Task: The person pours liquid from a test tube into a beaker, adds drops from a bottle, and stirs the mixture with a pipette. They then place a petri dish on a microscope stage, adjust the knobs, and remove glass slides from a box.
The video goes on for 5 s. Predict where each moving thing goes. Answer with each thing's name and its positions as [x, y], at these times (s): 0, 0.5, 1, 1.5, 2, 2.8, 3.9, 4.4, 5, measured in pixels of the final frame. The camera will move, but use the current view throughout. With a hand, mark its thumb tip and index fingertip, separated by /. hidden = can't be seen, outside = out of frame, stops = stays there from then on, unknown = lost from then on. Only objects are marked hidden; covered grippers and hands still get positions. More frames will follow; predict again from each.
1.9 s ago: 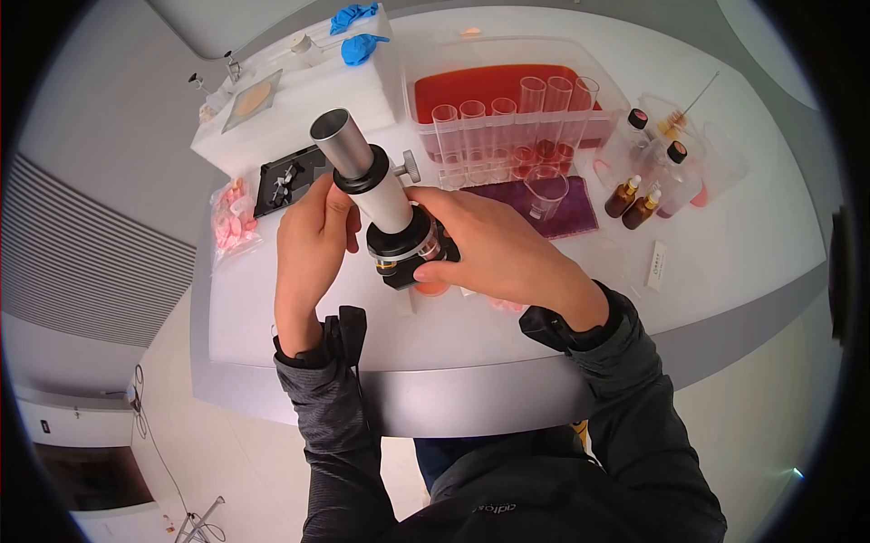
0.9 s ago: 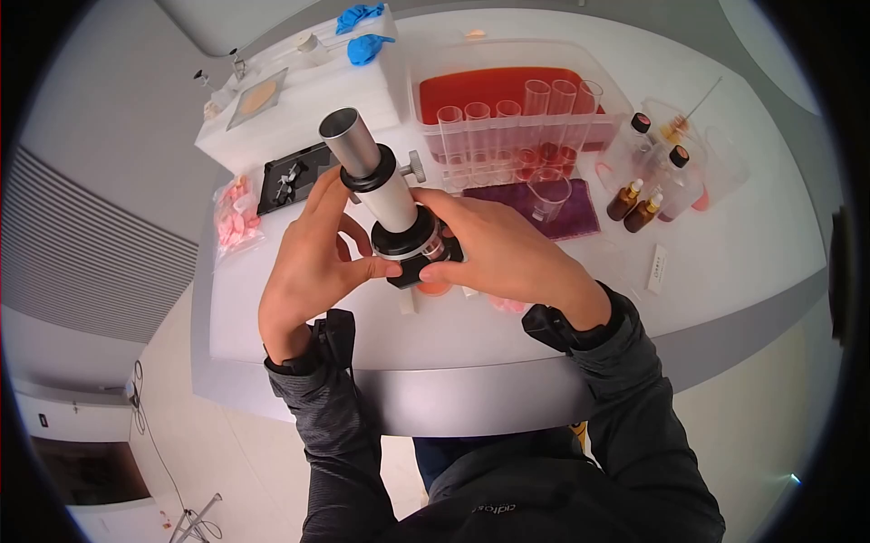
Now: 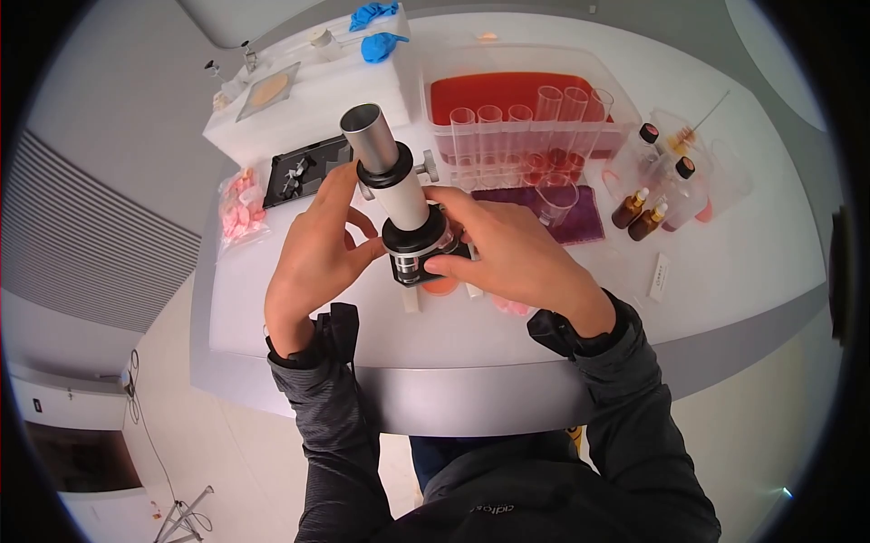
left hand: [381, 246]/[368, 158] [380, 265]/[367, 169] [399, 273]/[382, 177] [402, 271]/[388, 172] [402, 272]/[387, 171] [400, 272]/[382, 175] stops
right hand: [439, 269]/[434, 206] [423, 266]/[432, 200] [431, 265]/[430, 202] [430, 151]/[433, 141] [419, 164]/[411, 157] [418, 163]/[419, 154] [417, 165]/[418, 159] stops

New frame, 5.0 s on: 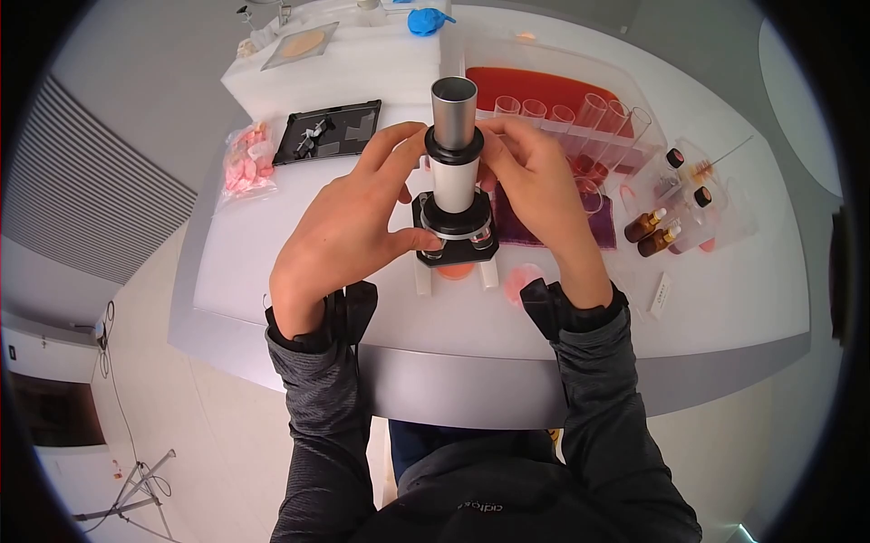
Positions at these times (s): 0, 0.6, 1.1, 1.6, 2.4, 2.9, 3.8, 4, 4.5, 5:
right hand: [472, 140]/[469, 142] [473, 148]/[463, 130] [482, 133]/[470, 131] [481, 134]/[470, 141] [476, 143]/[472, 156] [485, 136]/[472, 157] [489, 245]/[490, 212] [486, 246]/[488, 206] [483, 246]/[485, 211] [480, 247]/[481, 214]

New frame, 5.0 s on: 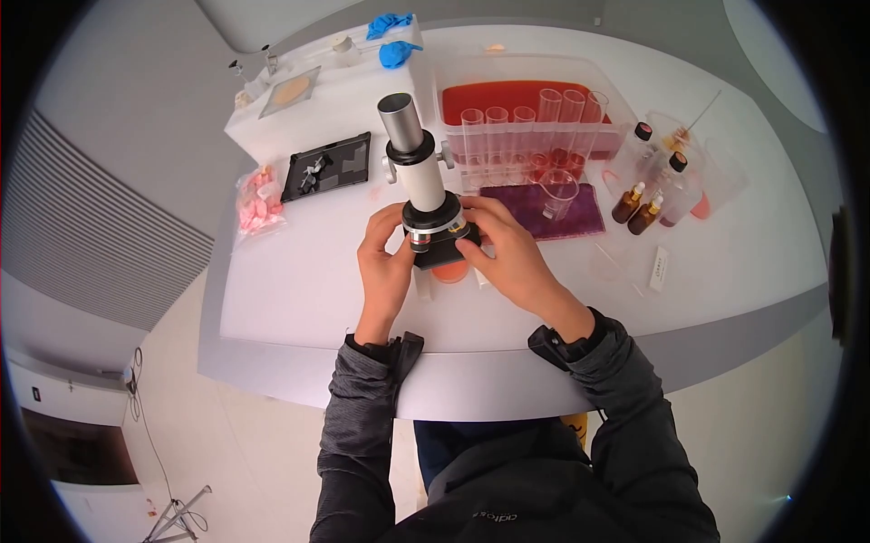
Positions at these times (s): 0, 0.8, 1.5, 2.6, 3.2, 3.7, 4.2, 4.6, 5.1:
left hand: [422, 233]/[413, 210] [418, 235]/[417, 215] [382, 167]/[373, 138] [390, 168]/[390, 162] stops
right hand: [461, 245]/[459, 216] [463, 249]/[459, 223] [456, 162]/[448, 128] [459, 214]/[462, 203] [457, 218]/[465, 212] stops

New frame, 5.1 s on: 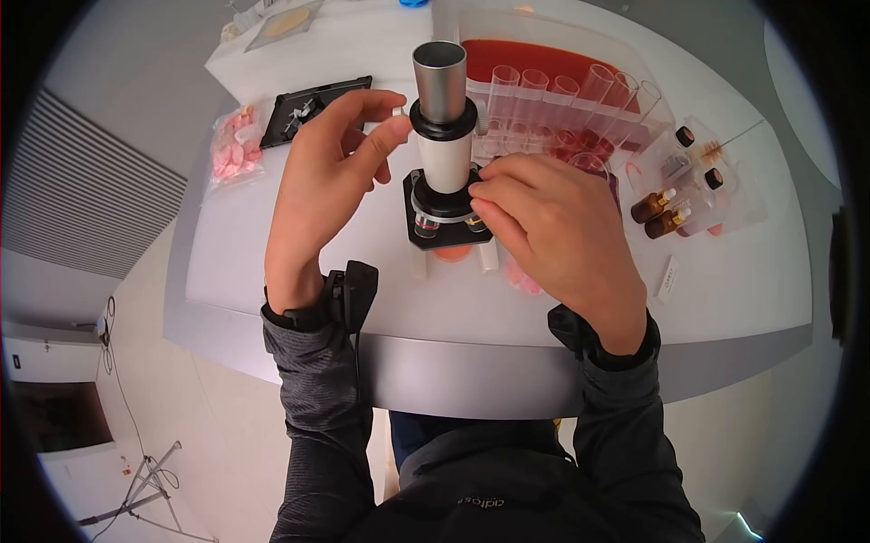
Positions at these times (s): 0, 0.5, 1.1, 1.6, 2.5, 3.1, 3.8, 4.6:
left hand: [406, 124]/[399, 110] [410, 133]/[401, 106] [406, 128]/[400, 105] [406, 129]/[400, 106] [408, 130]/[394, 112] [365, 105]/[370, 105] [370, 186]/[387, 187] [358, 190]/[368, 219]
right hand: [487, 205]/[492, 195] [486, 207]/[494, 197] [485, 208]/[496, 202] [485, 208]/[491, 198] [486, 208]/[488, 197] [484, 210]/[491, 200] [536, 256]/[531, 251] [537, 254]/[532, 252]

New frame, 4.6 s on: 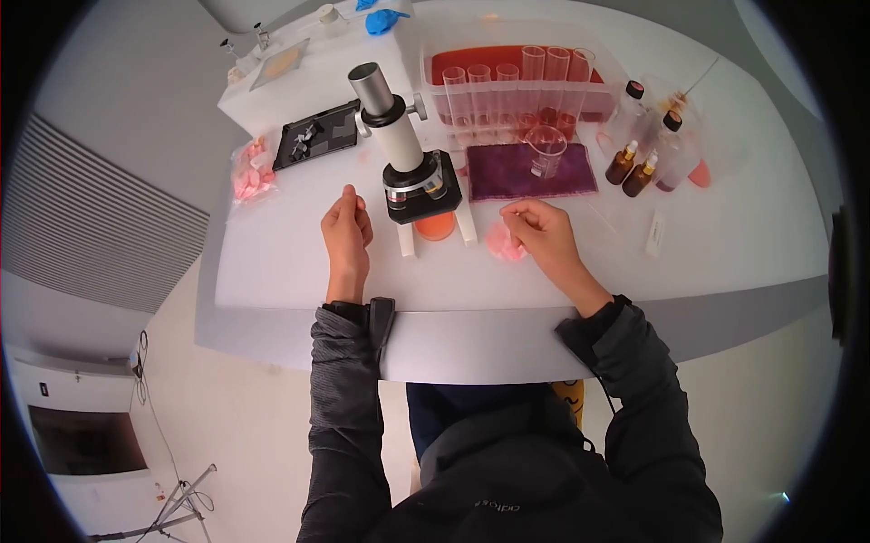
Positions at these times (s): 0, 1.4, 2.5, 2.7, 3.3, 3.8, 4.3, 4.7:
left hand: [349, 187]/[360, 209] [370, 181]/[378, 202] [404, 208]/[406, 207] [406, 210]/[407, 202] [403, 206]/[411, 211] [401, 202]/[409, 200] [406, 204]/[411, 194] [400, 202]/[406, 193]
right hand: [507, 219]/[503, 219] [508, 210]/[505, 208] [509, 211]/[509, 209] [510, 211]/[509, 208] [514, 205]/[513, 203] [516, 205]/[514, 202] [525, 199]/[522, 194] [470, 146]/[461, 120]

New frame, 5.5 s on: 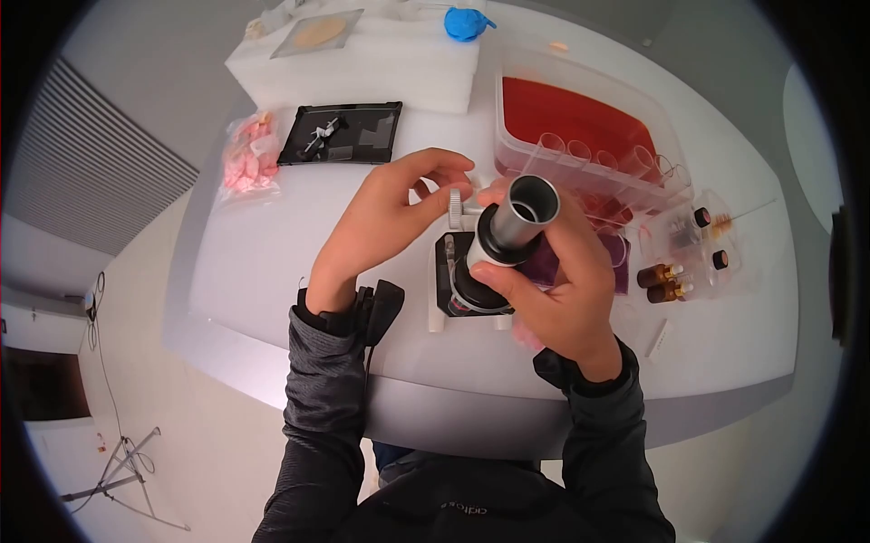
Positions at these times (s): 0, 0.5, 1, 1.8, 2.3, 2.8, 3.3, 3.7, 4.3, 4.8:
white and black microscope: [487, 254] [481, 276] [483, 309] [488, 320] [475, 238] [466, 235] [466, 236] [475, 232] [465, 299] [476, 274]
left hand: [450, 190]/[466, 166] [449, 213]/[469, 186] [467, 269]/[482, 240] [484, 339]/[487, 285] [480, 356]/[481, 301] [477, 357]/[478, 306] [487, 350]/[493, 303] [483, 342]/[490, 296] [450, 268]/[464, 230] [446, 221]/[446, 188]
right hand: [480, 270]/[499, 205] [479, 307]/[498, 251] [493, 338]/[500, 328] [465, 375]/[512, 382] [460, 365]/[513, 387] [470, 363]/[518, 376] [451, 382]/[510, 370] [475, 408]/[519, 390] [476, 321]/[490, 273] [471, 273]/[480, 211]

